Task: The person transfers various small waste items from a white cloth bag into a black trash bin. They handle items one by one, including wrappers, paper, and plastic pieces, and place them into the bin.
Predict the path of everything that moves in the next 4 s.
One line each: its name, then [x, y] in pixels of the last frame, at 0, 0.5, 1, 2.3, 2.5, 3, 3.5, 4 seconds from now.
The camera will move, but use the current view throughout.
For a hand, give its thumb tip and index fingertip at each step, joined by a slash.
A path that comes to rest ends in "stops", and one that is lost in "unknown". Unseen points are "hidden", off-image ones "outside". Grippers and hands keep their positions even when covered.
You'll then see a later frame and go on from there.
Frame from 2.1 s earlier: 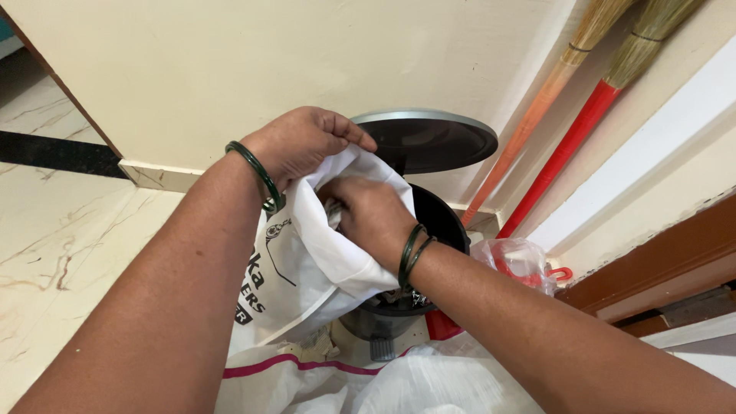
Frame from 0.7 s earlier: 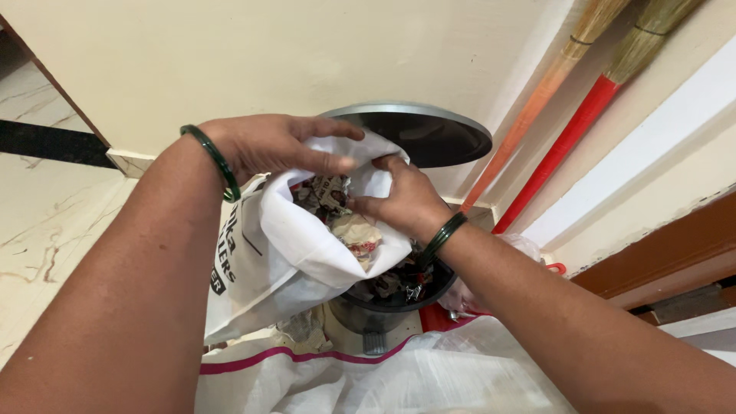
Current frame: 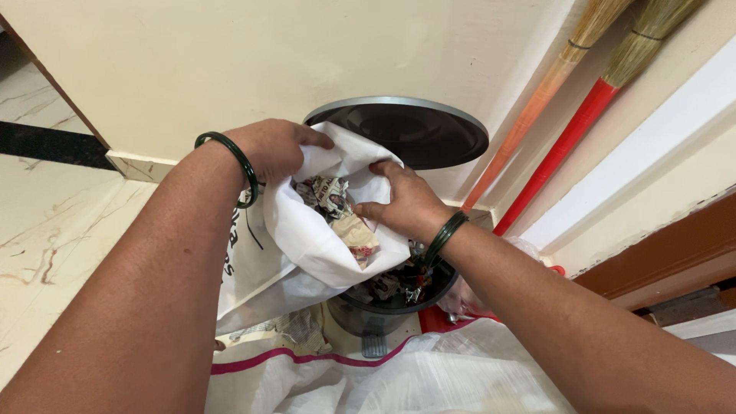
white cloth bag: [299, 241] [305, 243] [307, 240] [312, 229] [316, 229] [311, 233] [292, 238] [295, 241]
left hand: [282, 168]/[335, 145] [296, 170]/[330, 142] [280, 153]/[329, 143] [295, 142]/[339, 139] [297, 141]/[339, 138] [293, 145]/[342, 143] [270, 143]/[322, 138] [276, 145]/[326, 139]
right hand: [358, 212]/[376, 166] [394, 191]/[389, 155] [389, 189]/[390, 157] [409, 216]/[394, 194] [415, 226]/[400, 207] [445, 250]/[430, 245] [427, 261]/[401, 242] [412, 283]/[391, 257]

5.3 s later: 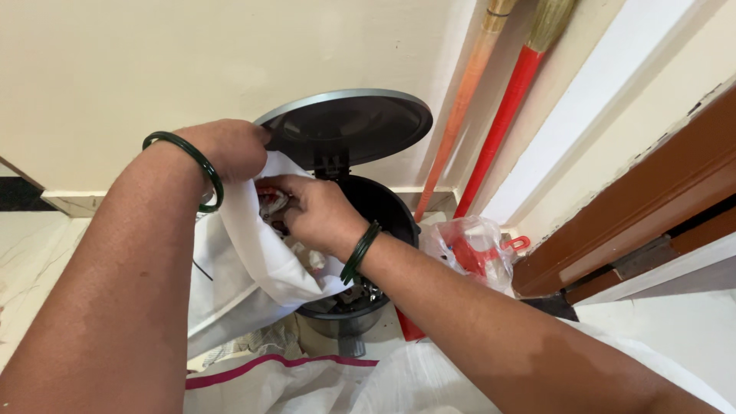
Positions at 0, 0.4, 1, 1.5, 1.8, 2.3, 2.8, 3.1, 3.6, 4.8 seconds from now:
white cloth bag: [255, 262] [246, 260] [249, 267] [249, 264] [239, 253] [228, 261] [225, 262] [225, 259] [233, 260] [237, 255]
crumpled red and white wrapper: [271, 204] [273, 219] [275, 236] [277, 253] [260, 256] [249, 272] [249, 272] [250, 271] [254, 270] [255, 268]
left hand: [244, 159]/[267, 140] [238, 162]/[261, 153] [233, 171]/[258, 158] [225, 165]/[264, 146] [210, 164]/[260, 144] [212, 180]/[248, 150] [206, 176]/[247, 153] [207, 176]/[248, 156] [203, 174]/[259, 153] [204, 169]/[254, 143]
right hand: [287, 212]/[263, 185] [259, 275]/[248, 256] [267, 191]/[288, 196] [351, 228]/[354, 222] [398, 271]/[397, 254] [385, 262]/[384, 260] [336, 289]/[312, 273] [351, 279]/[337, 259] [345, 291]/[321, 263] [350, 295]/[317, 269]

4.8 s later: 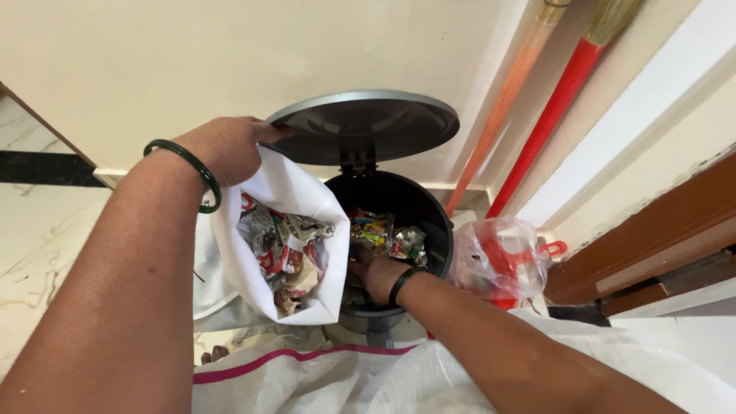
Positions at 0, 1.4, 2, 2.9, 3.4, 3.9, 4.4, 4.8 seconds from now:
white cloth bag: [265, 244] [295, 237] [389, 237] [375, 246] [359, 242] [359, 245] [382, 241] [378, 215]
black pedal trash bin: [379, 251] [391, 255] [479, 293] [398, 293] stops
crumpled red and white wrapper: [282, 258] [310, 236] [393, 244] hidden hidden hidden hidden hidden
crumpled printed wrapper: hidden hidden hidden [567, 262] [509, 208] [518, 151] [512, 136] [440, 164]
left hand: [237, 157]/[286, 133] [271, 126]/[305, 99] [396, 131]/[431, 93] [402, 155]/[419, 105] [389, 151]/[405, 138] [416, 132]/[415, 118] [399, 126]/[417, 111] [404, 109]/[417, 91]
right hand: [374, 289]/[343, 261] [419, 283]/[423, 277] [510, 323]/[509, 313] [581, 263]/[570, 245] [531, 212]/[512, 203] [538, 154]/[522, 141] [524, 144]/[516, 136] [459, 209]/[429, 162]

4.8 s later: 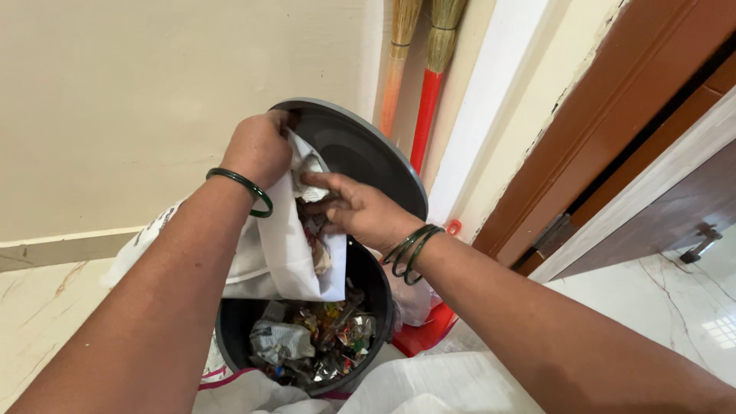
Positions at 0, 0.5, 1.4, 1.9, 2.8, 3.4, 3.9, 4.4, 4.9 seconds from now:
white cloth bag: [270, 236] [279, 231] [271, 234] [269, 231] [213, 210] [221, 200] [222, 200] [228, 197] [233, 198]
left hand: [279, 138]/[291, 123] [308, 136]/[304, 109] [312, 166]/[286, 144] [300, 146]/[296, 144] [184, 103]/[187, 98] [173, 90]/[184, 87] [280, 177]/[289, 175] [262, 232]/[269, 225] [256, 232]/[270, 221]
right hand: [333, 217]/[304, 180] [320, 251]/[306, 225] [316, 185]/[322, 157] [287, 256]/[271, 232] [288, 216]/[258, 204] [286, 192]/[276, 148] [297, 175]/[280, 138] [318, 193]/[285, 154] [309, 193]/[284, 145]

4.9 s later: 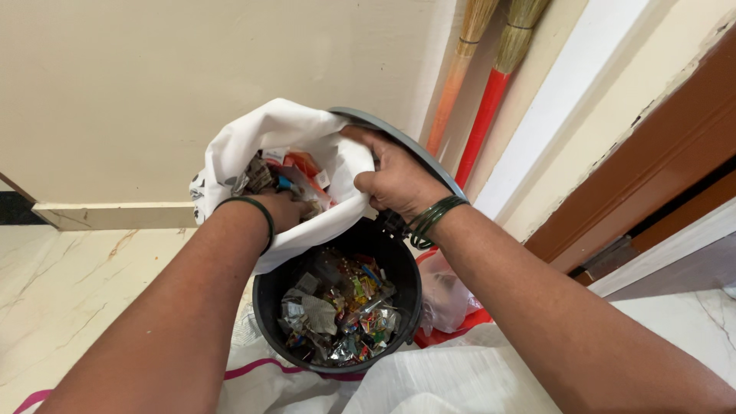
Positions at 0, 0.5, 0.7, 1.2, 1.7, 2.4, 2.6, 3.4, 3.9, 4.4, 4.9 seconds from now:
white cloth bag: [285, 186] [288, 187] [291, 182] [256, 198] [230, 216] [260, 249] [263, 248] [273, 249] [270, 244] [268, 246] [258, 256]
black pedal trash bin: [337, 297] [337, 297] [337, 297] [337, 297] [337, 297] [337, 297] [331, 313] [367, 272] [360, 282] stops
crumpled white paper: hidden hidden hidden hidden hidden hidden hidden hidden [368, 340] [375, 344] [385, 258]
left hand: [300, 220]/[313, 210] [295, 118]/[291, 101] [244, 164]/[272, 139] [241, 94]/[233, 91] [217, 165]/[221, 130] [277, 191]/[302, 168] [279, 192]/[302, 163] [271, 182]/[282, 145] [257, 172]/[269, 134] [254, 176]/[267, 138] [252, 194]/[270, 148]
right hand: [361, 185]/[337, 135] [363, 182]/[344, 129] [366, 177]/[349, 114] [427, 107]/[398, 77] [407, 159]/[395, 142] [408, 247]/[405, 248] [417, 289]/[403, 283] [419, 237]/[407, 207] [385, 352]/[353, 329] [397, 358]/[370, 340] [375, 257]/[376, 259]

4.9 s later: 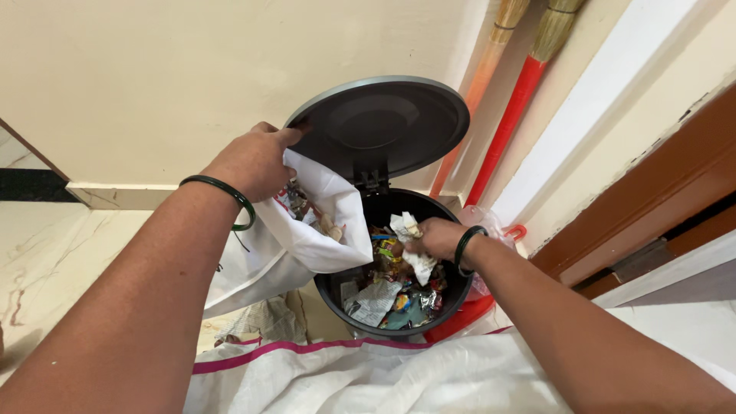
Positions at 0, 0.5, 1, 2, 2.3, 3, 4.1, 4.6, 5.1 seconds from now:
white cloth bag: [290, 236] [289, 240] [303, 237] [317, 258] [305, 247] [303, 244] [297, 248] [303, 233] [299, 240]
crumpled white paper: [412, 244] [405, 192] [352, 210] hidden hidden hidden hidden hidden hidden
torn newspaper piece: [374, 302] [374, 302] [374, 302] hidden hidden [369, 316] [405, 232] [405, 182] [337, 171]
left hand: [286, 173]/[305, 127] [264, 174]/[301, 125] [320, 164]/[329, 133] [327, 192]/[372, 181] [304, 190]/[369, 163] [291, 180]/[332, 154] [288, 185]/[323, 153] [302, 182]/[324, 141] [303, 180]/[331, 147]
right hand: [402, 242]/[403, 245] [405, 181]/[397, 184] [364, 200]/[347, 192] [318, 226]/[323, 225] [346, 222]/[338, 198] [394, 322]/[394, 315] [418, 236]/[412, 222] [406, 168]/[421, 154] [360, 185]/[345, 173]

